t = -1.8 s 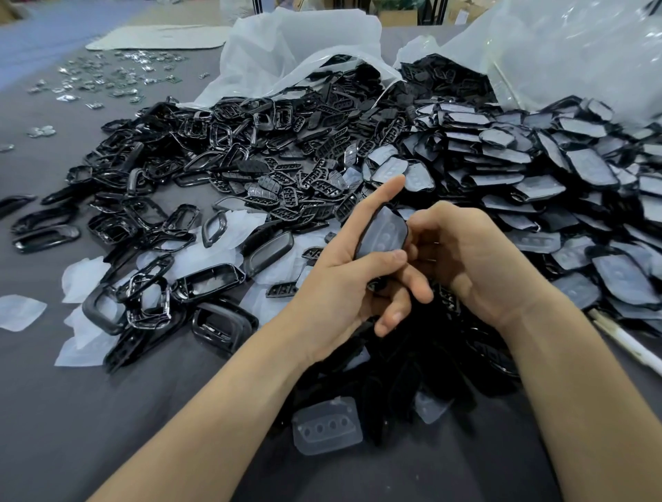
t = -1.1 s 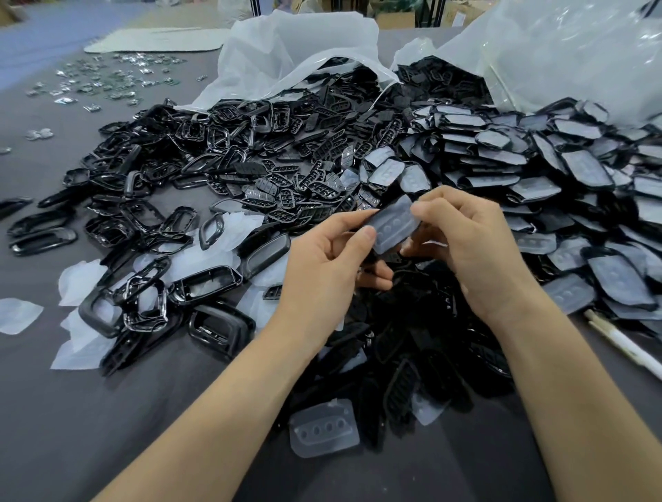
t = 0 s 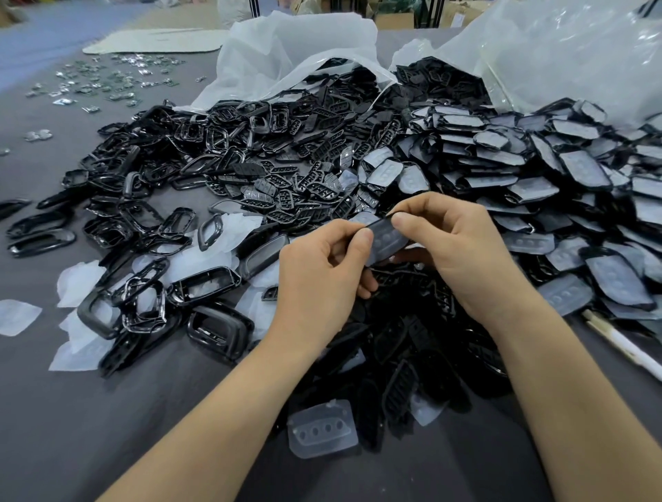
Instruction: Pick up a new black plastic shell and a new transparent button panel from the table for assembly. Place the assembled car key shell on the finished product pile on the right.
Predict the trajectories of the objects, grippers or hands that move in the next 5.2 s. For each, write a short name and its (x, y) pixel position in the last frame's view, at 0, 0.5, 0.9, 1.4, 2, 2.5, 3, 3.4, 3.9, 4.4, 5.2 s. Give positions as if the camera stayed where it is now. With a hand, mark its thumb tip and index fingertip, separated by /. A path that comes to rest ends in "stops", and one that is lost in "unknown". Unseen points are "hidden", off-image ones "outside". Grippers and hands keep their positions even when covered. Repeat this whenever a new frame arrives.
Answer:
black key shell with clear panel fitted: (384, 239) (384, 240) (381, 237) (394, 230) (384, 210) (386, 218) (405, 227) (428, 224) outside outside outside
left hand: (366, 231)/(382, 243) (367, 231)/(385, 237) (361, 229)/(379, 237) (390, 253)/(392, 192) (372, 231)/(388, 211) (371, 230)/(391, 215) (391, 247)/(416, 209) (358, 247)/(389, 198) (360, 266)/(355, 244) (355, 267)/(361, 260) (329, 220)/(349, 199)
right hand: (389, 216)/(385, 223) (394, 217)/(388, 226) (405, 206)/(386, 213) (412, 211)/(403, 204) (419, 205)/(406, 214) (419, 207)/(414, 224) (417, 193)/(393, 210) (446, 215)/(445, 200) outside outside (365, 237)/(392, 244)

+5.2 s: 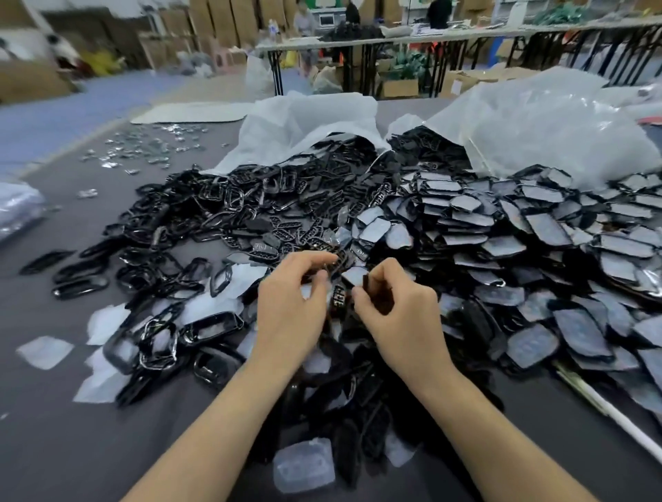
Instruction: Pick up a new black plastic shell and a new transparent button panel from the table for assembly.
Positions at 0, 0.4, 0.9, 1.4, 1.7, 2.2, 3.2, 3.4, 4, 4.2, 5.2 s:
black plastic key shell frame: hidden hidden hidden hidden hidden (223, 253) (338, 280) (333, 276) (328, 267) (326, 266) (323, 261)
black oval button insert: (379, 293) (359, 290) (363, 288) (368, 292) (366, 293) (369, 293) (367, 289) (363, 298) (368, 282) (372, 270) (360, 288)
left hand: (321, 272)/(338, 255) (271, 252)/(269, 238) (273, 227)/(273, 224) (265, 231)/(273, 202) (222, 256)/(217, 240) (221, 264)/(228, 249) (345, 286)/(329, 262) (323, 271)/(312, 254) (321, 271)/(304, 250) (319, 271)/(290, 234) (313, 267)/(312, 260)
right hand: (352, 287)/(373, 294) (342, 293)/(365, 298) (344, 291)/(370, 297) (348, 295)/(375, 306) (345, 296)/(373, 304) (346, 298)/(369, 301) (367, 277)/(355, 271) (358, 286)/(346, 277) (371, 277)/(370, 268) (370, 275)/(379, 272) (363, 282)/(358, 273)

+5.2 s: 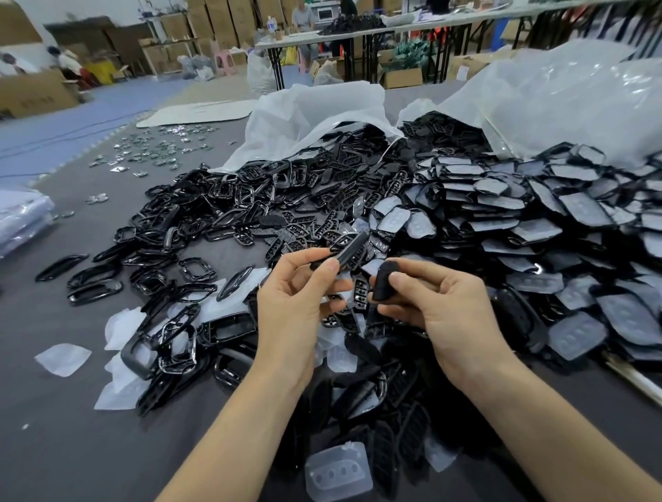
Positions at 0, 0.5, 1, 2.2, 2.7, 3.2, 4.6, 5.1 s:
black plastic key shell frame: (344, 254) (357, 256) (369, 258) (391, 277) (389, 278) (378, 271) (390, 284) (301, 263)
black oval button insert: (385, 281) (387, 271) (390, 268) (393, 281) (390, 277) (380, 269) (391, 283) (302, 263)
left hand: (334, 261)/(332, 254) (350, 273)/(352, 268) (372, 285)/(367, 277) (384, 289)/(385, 258) (379, 289)/(388, 256) (366, 275)/(371, 274) (385, 291)/(386, 252) (302, 260)/(306, 250)
right hand: (388, 275)/(383, 265) (392, 270)/(387, 260) (396, 268)/(397, 266) (401, 272)/(397, 266) (396, 274)/(401, 270) (399, 271)/(387, 271) (398, 282)/(381, 255) (418, 257)/(404, 248)

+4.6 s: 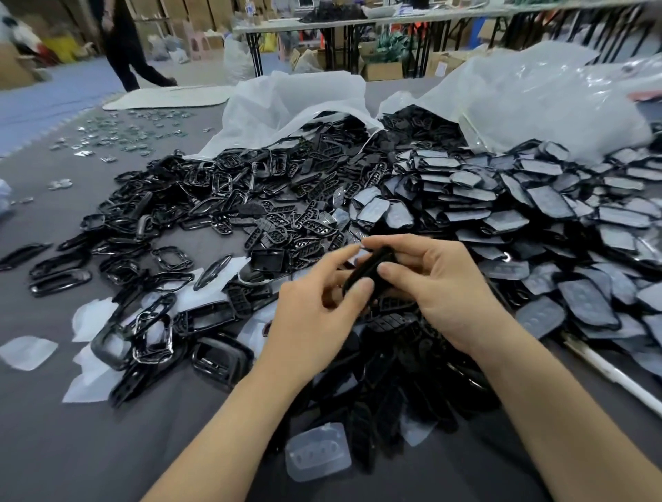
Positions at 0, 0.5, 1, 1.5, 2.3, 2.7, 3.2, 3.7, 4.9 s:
black plastic key shell frame: (369, 271) (281, 250) (258, 246) (263, 246) (313, 258) (323, 257) (328, 262) (322, 260) (330, 267)
black oval button insert: (370, 270) (283, 250) (259, 245) (264, 245) (314, 256) (324, 255) (329, 259) (323, 258) (330, 265)
transparent button panel: hidden (322, 344) (322, 344) (324, 338) (361, 265) (359, 265) (367, 259) (368, 260) (353, 252)
left hand: (364, 278)/(366, 240) (283, 248)/(287, 237) (259, 242)/(257, 229) (264, 244)/(263, 229) (314, 258)/(323, 245) (324, 254)/(334, 241) (331, 260)/(342, 248) (326, 260)/(334, 248) (336, 285)/(344, 247)
right hand: (377, 269)/(360, 242) (396, 245)/(383, 236) (313, 323)/(316, 299) (323, 316)/(327, 311) (375, 251)/(374, 257) (377, 253)/(375, 236) (378, 257)/(376, 254) (381, 260)/(378, 258) (364, 257)/(364, 248)

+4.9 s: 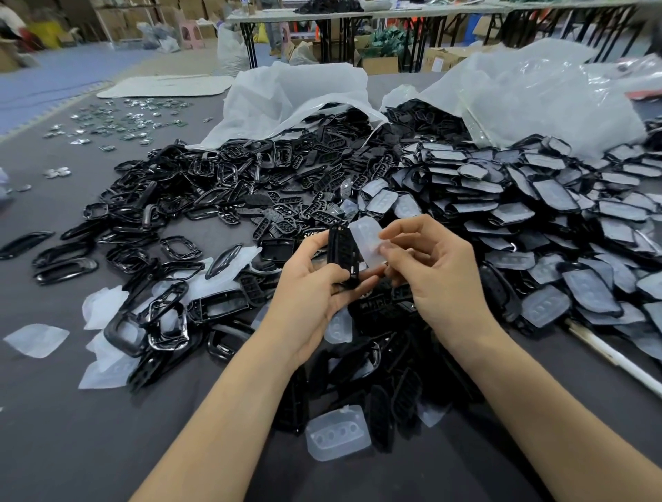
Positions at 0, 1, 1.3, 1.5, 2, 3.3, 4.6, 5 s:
black plastic key shell frame: (343, 256) (353, 258) (353, 258) (351, 258) (352, 258) (356, 278) (371, 279) (376, 277)
black oval button insert: (343, 254) (349, 255) (350, 255) (351, 256) (352, 256) (355, 277) hidden hidden
transparent button panel: (368, 240) (359, 256) (360, 254) (389, 231) (400, 224) (375, 257) (373, 279) (378, 277)
left hand: (349, 274)/(358, 236) (346, 280)/(362, 237) (347, 282)/(361, 236) (349, 281)/(360, 237) (349, 278)/(360, 235) (349, 276)/(373, 250) (358, 277)/(380, 247) (366, 279)/(385, 248)
right hand: (378, 246)/(381, 237) (363, 260)/(372, 260) (367, 257)/(375, 258) (398, 235)/(402, 237) (405, 230)/(413, 231) (376, 246)/(375, 258) (362, 261)/(369, 265) (370, 258)/(376, 262)

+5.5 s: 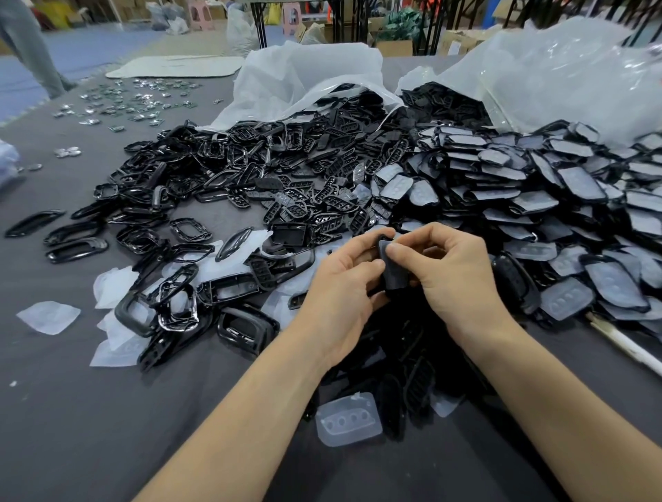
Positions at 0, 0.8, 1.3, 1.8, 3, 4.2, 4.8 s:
black plastic key shell frame: (392, 265) (394, 265) (394, 266) (394, 268) (402, 253) (394, 251) (389, 242)
transparent button panel: (394, 265) (395, 266) (395, 268) (395, 270) (402, 256) (396, 252) (390, 242)
left hand: (383, 264)/(402, 234) (378, 257)/(399, 226) (379, 261)/(397, 232) (380, 263)/(402, 232) (387, 267)/(398, 215) (391, 268)/(403, 254) (386, 262)/(397, 249)
right hand: (383, 246)/(390, 248) (385, 250)/(395, 236) (385, 251)/(390, 242) (388, 250)/(401, 239) (403, 234)/(402, 230) (402, 235)/(406, 233) (392, 259)/(394, 227)

